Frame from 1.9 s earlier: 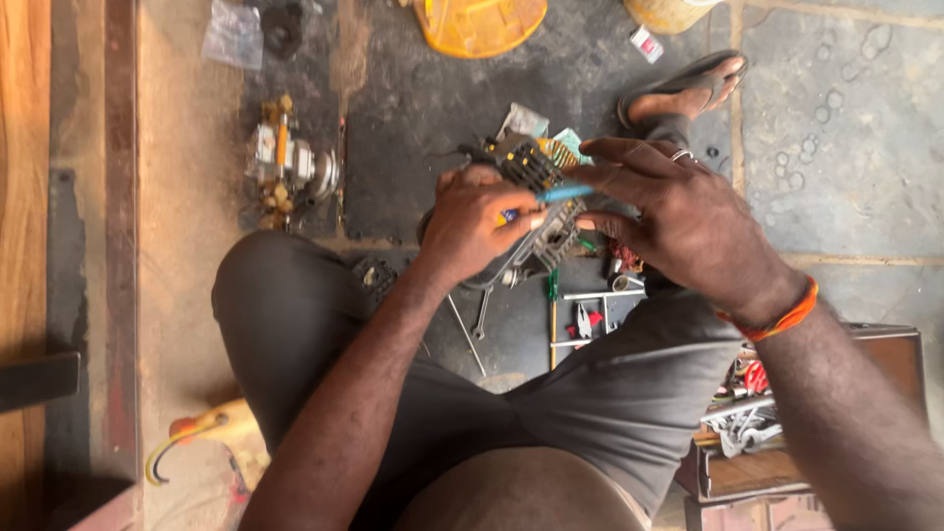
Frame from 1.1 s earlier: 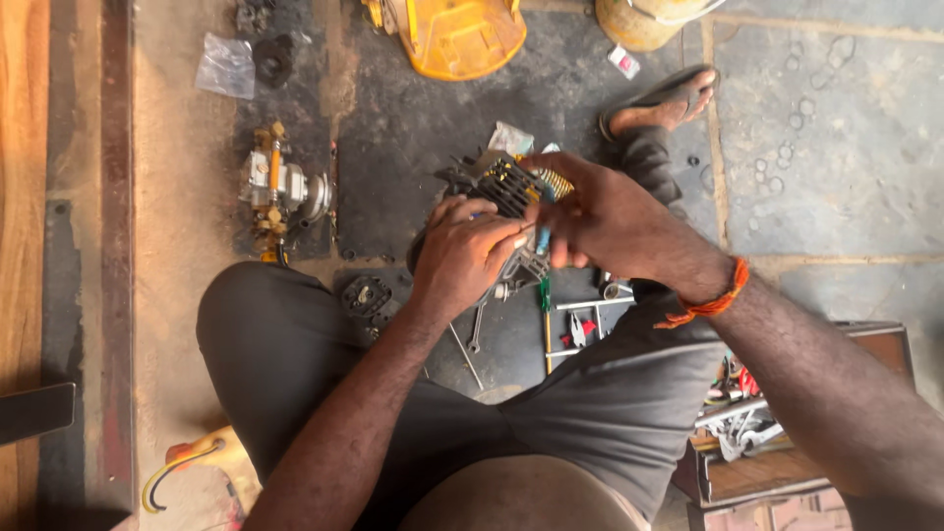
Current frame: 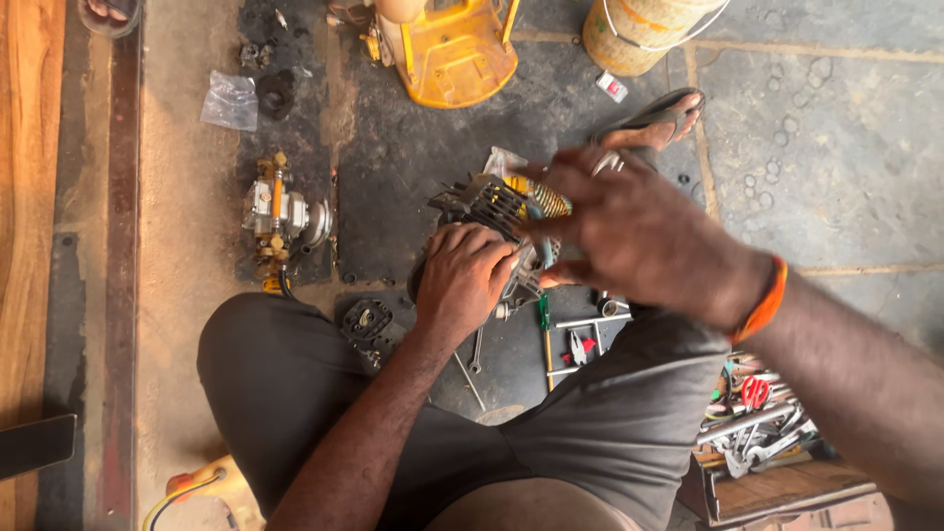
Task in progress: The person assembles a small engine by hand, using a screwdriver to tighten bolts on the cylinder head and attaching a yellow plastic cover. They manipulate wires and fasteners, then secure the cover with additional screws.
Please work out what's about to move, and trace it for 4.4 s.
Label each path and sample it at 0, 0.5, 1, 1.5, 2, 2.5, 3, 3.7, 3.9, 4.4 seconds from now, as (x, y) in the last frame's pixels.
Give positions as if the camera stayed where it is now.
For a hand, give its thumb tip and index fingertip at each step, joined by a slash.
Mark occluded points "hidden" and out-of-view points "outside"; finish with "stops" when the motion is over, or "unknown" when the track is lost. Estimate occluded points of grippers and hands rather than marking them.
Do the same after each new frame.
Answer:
blue T-handle screwdriver: (537, 224) (520, 258) (498, 249) hidden hidden hidden (518, 248) (523, 249) stops
left hand: (513, 259)/(508, 249) (499, 261)/(495, 245) (498, 256)/(485, 236) (500, 257)/(490, 250) (503, 255)/(493, 245) (503, 260)/(489, 255) (506, 260)/(499, 243) (513, 256)/(504, 245) stops
right hand: (520, 249)/(510, 202) (513, 289)/(487, 231) (493, 267)/(464, 200) (515, 252)/(499, 220) (504, 238)/(497, 191) (510, 248)/(508, 184) (507, 291)/(482, 203) (507, 208)/(509, 184) (526, 228)/(494, 193) (504, 263)/(462, 207)

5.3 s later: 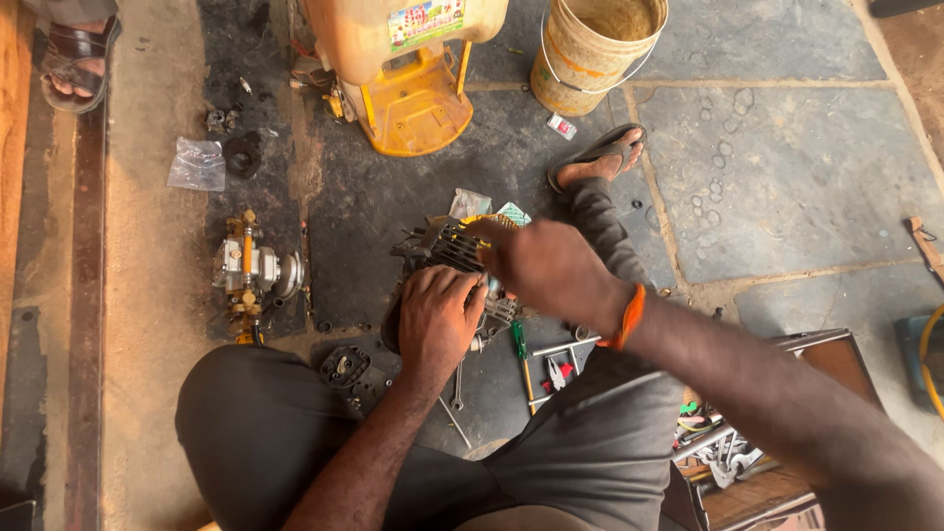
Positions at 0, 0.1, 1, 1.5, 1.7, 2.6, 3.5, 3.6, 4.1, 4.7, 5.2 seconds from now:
blue T-handle screwdriver: (497, 274) (497, 274) (491, 279) (509, 261) (496, 274) (491, 276) (484, 283) (484, 284) (483, 288) (496, 266) (502, 214)
left hand: (483, 289)/(473, 276) (484, 291)/(475, 281) (482, 286)/(475, 274) (478, 284)/(471, 280) (485, 286)/(476, 276) (482, 285)/(475, 272) (484, 298)/(469, 276) (479, 322)/(459, 275) (479, 318)/(456, 270) (494, 302)/(453, 261) (442, 291)/(434, 259)
right hand: (483, 266)/(481, 228) (483, 271)/(496, 225) (474, 241)/(473, 227) (488, 285)/(473, 227) (488, 297)/(469, 249) (491, 305)/(464, 249) (480, 306)/(474, 260) (484, 303)/(479, 264) (479, 320)/(494, 279) (469, 282)/(488, 249) (494, 235)/(492, 182)

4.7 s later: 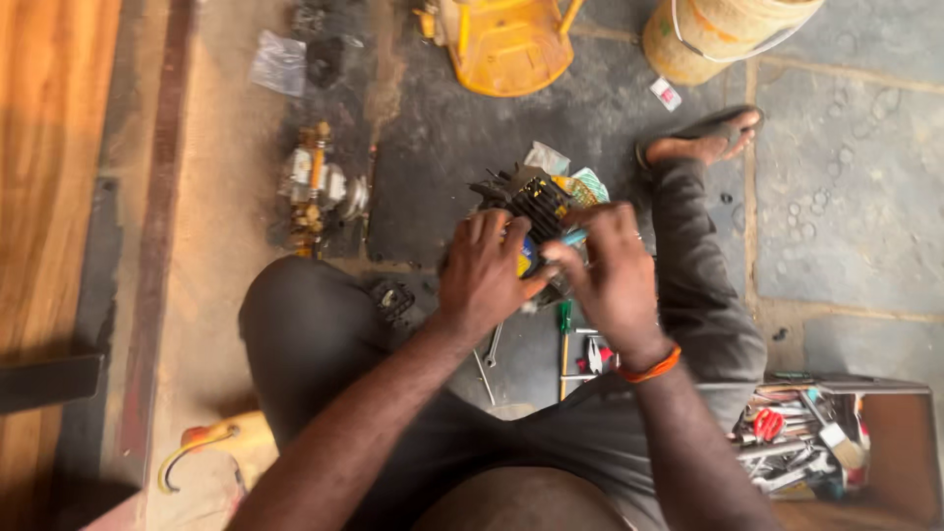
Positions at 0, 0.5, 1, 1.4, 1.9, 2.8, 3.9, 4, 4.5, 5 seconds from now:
small black finned engine: (522, 236) (512, 240) (517, 234) (521, 228) (520, 225) (512, 224) (502, 225) stops
blue T-handle screwdriver: (571, 239) (591, 184) (606, 215) (601, 189) (599, 179) (581, 184) (549, 198) (553, 198) (543, 199) (534, 193)
left hand: (553, 273)/(521, 221) (504, 250)/(504, 216) (521, 269)/(527, 250) (520, 256)/(529, 230) (519, 254)/(527, 230) (521, 261)/(510, 249) (531, 250)/(519, 223) (531, 246)/(519, 227) (528, 246)/(521, 235) (526, 234)/(526, 223)
right hand: (539, 249)/(567, 219) (577, 205)/(588, 146) (596, 240)/(598, 183) (591, 209)/(598, 158) (587, 202)/(594, 152) (571, 199)/(577, 158) (514, 222)/(557, 174) (522, 225)/(557, 171) (535, 228)/(528, 216) (526, 224)/(534, 216)

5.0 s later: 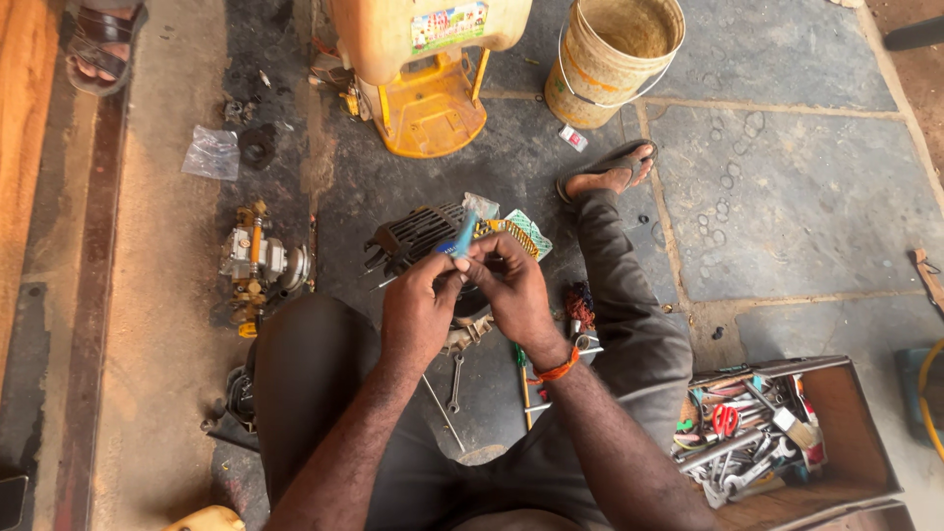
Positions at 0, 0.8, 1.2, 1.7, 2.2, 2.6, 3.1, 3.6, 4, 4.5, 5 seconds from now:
blue T-handle screwdriver: (465, 236) (473, 237) (472, 240) (471, 248) (478, 229) (481, 225) (484, 329) (465, 335) (455, 336) (463, 337) (471, 339)
left hand: (464, 274)/(462, 264) (467, 276)/(457, 270) (467, 276)/(462, 268) (479, 275)/(471, 270) (472, 263)/(468, 260) (466, 262)/(468, 253) (481, 324)/(470, 306) (463, 336)/(456, 313) (460, 361)/(446, 313) (456, 347)/(438, 323) (462, 343)/(445, 339)
right hand: (461, 265)/(468, 257) (458, 264)/(475, 264) (460, 272)/(480, 222) (476, 265)/(469, 235) (496, 208)/(486, 186) (482, 263)/(467, 237) (506, 336)/(468, 309) (491, 349)/(455, 308) (455, 372)/(435, 311) (443, 335)/(431, 297) (458, 311)/(444, 266)

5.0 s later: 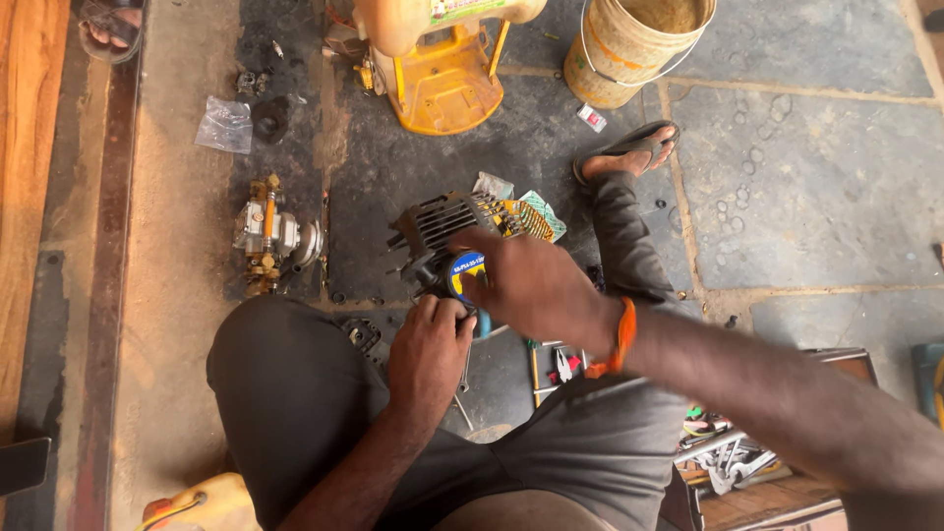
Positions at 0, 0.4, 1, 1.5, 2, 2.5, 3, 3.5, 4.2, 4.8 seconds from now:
blue T-handle screwdriver: (484, 319) (487, 317) (492, 314) (498, 311) (497, 315) (499, 315) (502, 316) (506, 308) (501, 312) (498, 315)
left hand: (473, 323)/(456, 318) (472, 322)/(452, 318) (476, 323)/(437, 289) (478, 331)/(450, 268) (479, 352)/(445, 265) (491, 353)/(450, 257) (495, 354)/(456, 258) (494, 354)/(456, 262) (487, 355)/(451, 259) (487, 353)/(450, 257)
right hand: (472, 290)/(459, 244) (508, 313)/(465, 287) (497, 305)/(464, 287) (498, 365)/(446, 299) (482, 334)/(451, 288) (547, 328)/(479, 306) (487, 363)/(438, 270) (474, 310)/(455, 264) (514, 354)/(487, 302) (512, 350)/(482, 301)

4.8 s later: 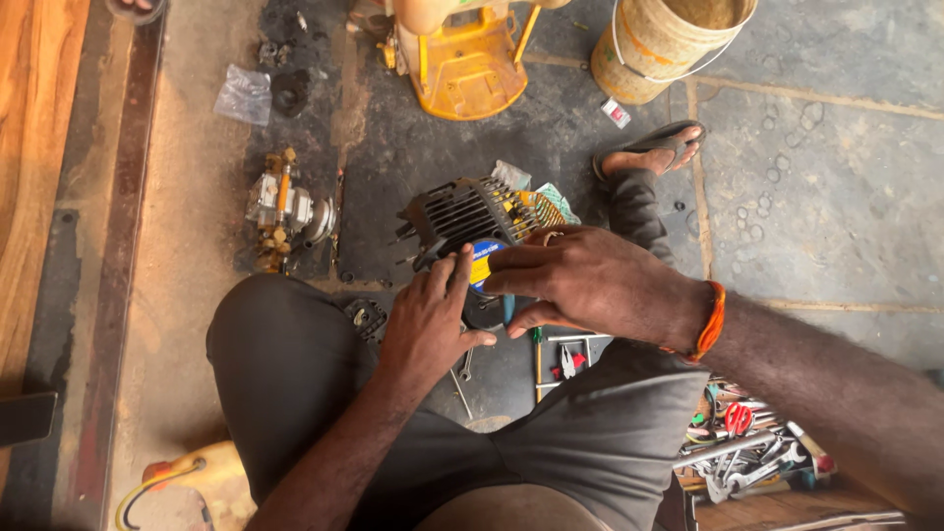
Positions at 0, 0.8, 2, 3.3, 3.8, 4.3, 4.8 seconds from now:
small black finned engine: (474, 251) (474, 252) (455, 255) (469, 253) (468, 251) (481, 244) (485, 285)
blue T-handle screwdriver: (507, 305) (501, 305) (527, 280) hidden hidden hidden hidden
left hand: (492, 344)/(462, 244) (449, 343)/(477, 252) (502, 342)/(495, 227) (444, 185)/(469, 187) (409, 167)/(400, 219) (381, 161)/(400, 179) (415, 193)/(416, 207)
right hand: (519, 342)/(493, 291) (503, 352)/(504, 293) (511, 306)/(496, 228) (523, 273)/(562, 224) (489, 322)/(503, 228) (534, 315)/(540, 216) (559, 280)/(532, 286)

